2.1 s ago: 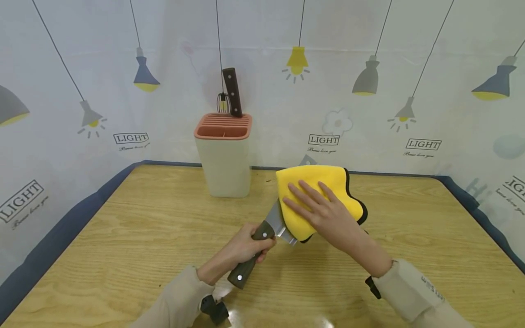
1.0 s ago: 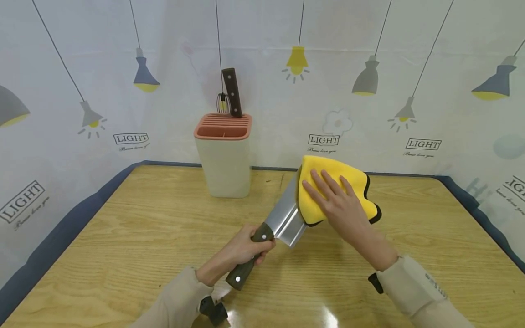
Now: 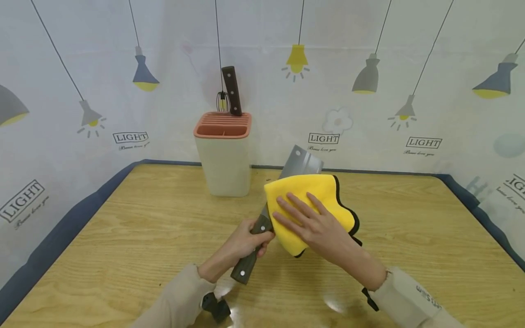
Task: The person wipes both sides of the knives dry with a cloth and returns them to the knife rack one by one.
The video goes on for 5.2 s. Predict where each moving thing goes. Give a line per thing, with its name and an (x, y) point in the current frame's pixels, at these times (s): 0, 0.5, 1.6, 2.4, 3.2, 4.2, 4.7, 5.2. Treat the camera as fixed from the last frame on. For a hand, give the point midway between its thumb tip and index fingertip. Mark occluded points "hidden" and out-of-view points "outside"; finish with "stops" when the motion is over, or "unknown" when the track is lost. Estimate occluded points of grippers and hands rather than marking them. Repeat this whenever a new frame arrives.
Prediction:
yellow cloth with black trim: (309, 211) (308, 211) (330, 191) (341, 187) (320, 203) (314, 210) (324, 201) (336, 193)
right hand: (290, 216) (289, 218) (312, 195) (321, 188) (300, 206) (296, 218) (308, 205) (317, 199)

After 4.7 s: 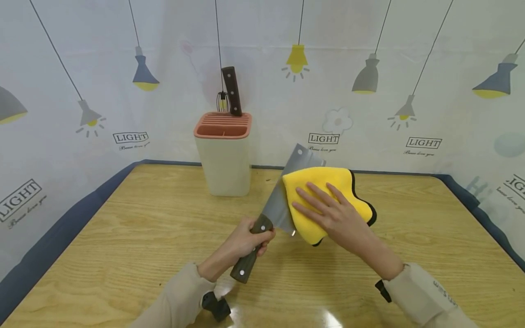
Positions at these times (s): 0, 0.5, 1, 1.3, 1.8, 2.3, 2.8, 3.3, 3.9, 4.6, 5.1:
steel cleaver with dark handle: (278, 206) (280, 211) (281, 213) (281, 213) (280, 210) (278, 206) (274, 203) (272, 203) (279, 209) (284, 217) (285, 219)
yellow cloth with black trim: (324, 201) (336, 193) (345, 186) (347, 186) (343, 194) (329, 206) (320, 218) (319, 222) (334, 201) (342, 190) (338, 190)
left hand: (274, 232) (275, 235) (274, 238) (274, 238) (274, 236) (274, 233) (274, 229) (273, 229) (275, 234) (277, 242) (279, 244)
right hand: (308, 205) (317, 199) (327, 190) (329, 189) (322, 197) (309, 208) (303, 220) (303, 223) (315, 205) (323, 193) (317, 195)

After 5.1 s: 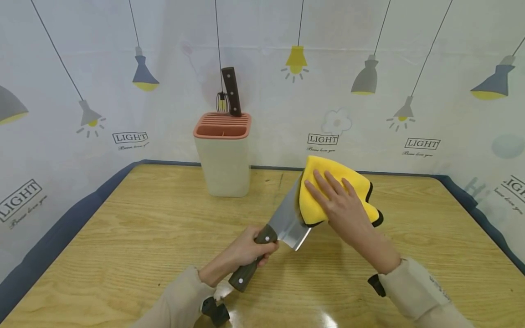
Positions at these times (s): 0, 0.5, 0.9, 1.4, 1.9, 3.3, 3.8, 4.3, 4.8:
steel cleaver with dark handle: (284, 219) (284, 218) (284, 214) (280, 211) (281, 209) (283, 212) (284, 211) (283, 208) (281, 205)
yellow cloth with black trim: (337, 190) (338, 192) (335, 197) (323, 205) (311, 215) (331, 193) (340, 187) (338, 191) (330, 200)
left hand: (278, 244) (279, 242) (279, 239) (279, 236) (277, 235) (279, 238) (279, 237) (279, 235) (279, 232)
right hand: (317, 195) (318, 197) (314, 198) (300, 207) (292, 219) (311, 198) (321, 191) (319, 194) (310, 201)

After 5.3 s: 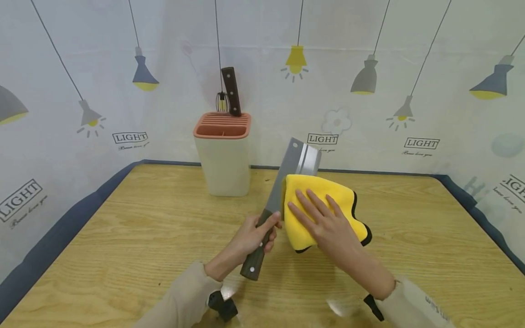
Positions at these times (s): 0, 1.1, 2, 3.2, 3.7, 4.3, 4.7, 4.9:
steel cleaver with dark handle: (278, 199) (281, 186) (276, 181) (277, 180) (282, 183) (280, 179) stops
yellow cloth with black trim: (322, 210) (298, 213) (304, 225) (304, 218) (306, 206) (310, 204) (310, 209) (309, 213)
left hand: (281, 219) (275, 202) (270, 189) (270, 189) (276, 190) stops
right hand: (303, 213) (292, 217) (283, 228) (283, 220) (286, 209) (289, 211) (290, 216) (290, 217)

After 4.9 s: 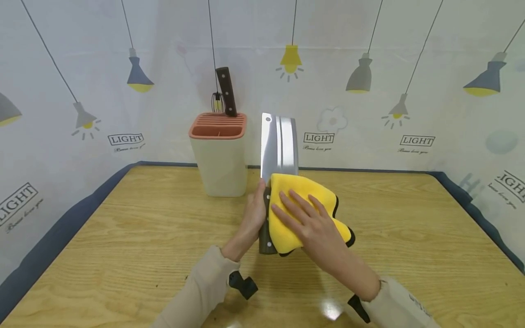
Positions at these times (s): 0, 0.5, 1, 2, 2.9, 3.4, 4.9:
yellow cloth with black trim: (305, 212) (304, 224) (305, 236) (299, 245) (302, 221) (303, 209) (297, 239)
right hand: (286, 217) (285, 226) (284, 236) (278, 244) (283, 220) (285, 213) (275, 239)

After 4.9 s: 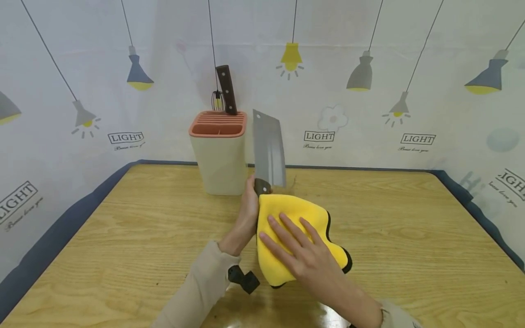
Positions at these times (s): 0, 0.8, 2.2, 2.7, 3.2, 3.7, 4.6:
steel cleaver with dark handle: (267, 171) (265, 170) (275, 177) (274, 179) (272, 175) stops
yellow cloth with black trim: (298, 238) (305, 230) (306, 216) (306, 206) (304, 206) (301, 220) (300, 217)
left hand: (262, 181) (276, 192) (280, 187) (278, 187) (275, 185) stops
right hand: (276, 238) (285, 229) (287, 215) (286, 205) (281, 210) (276, 219) (277, 216)

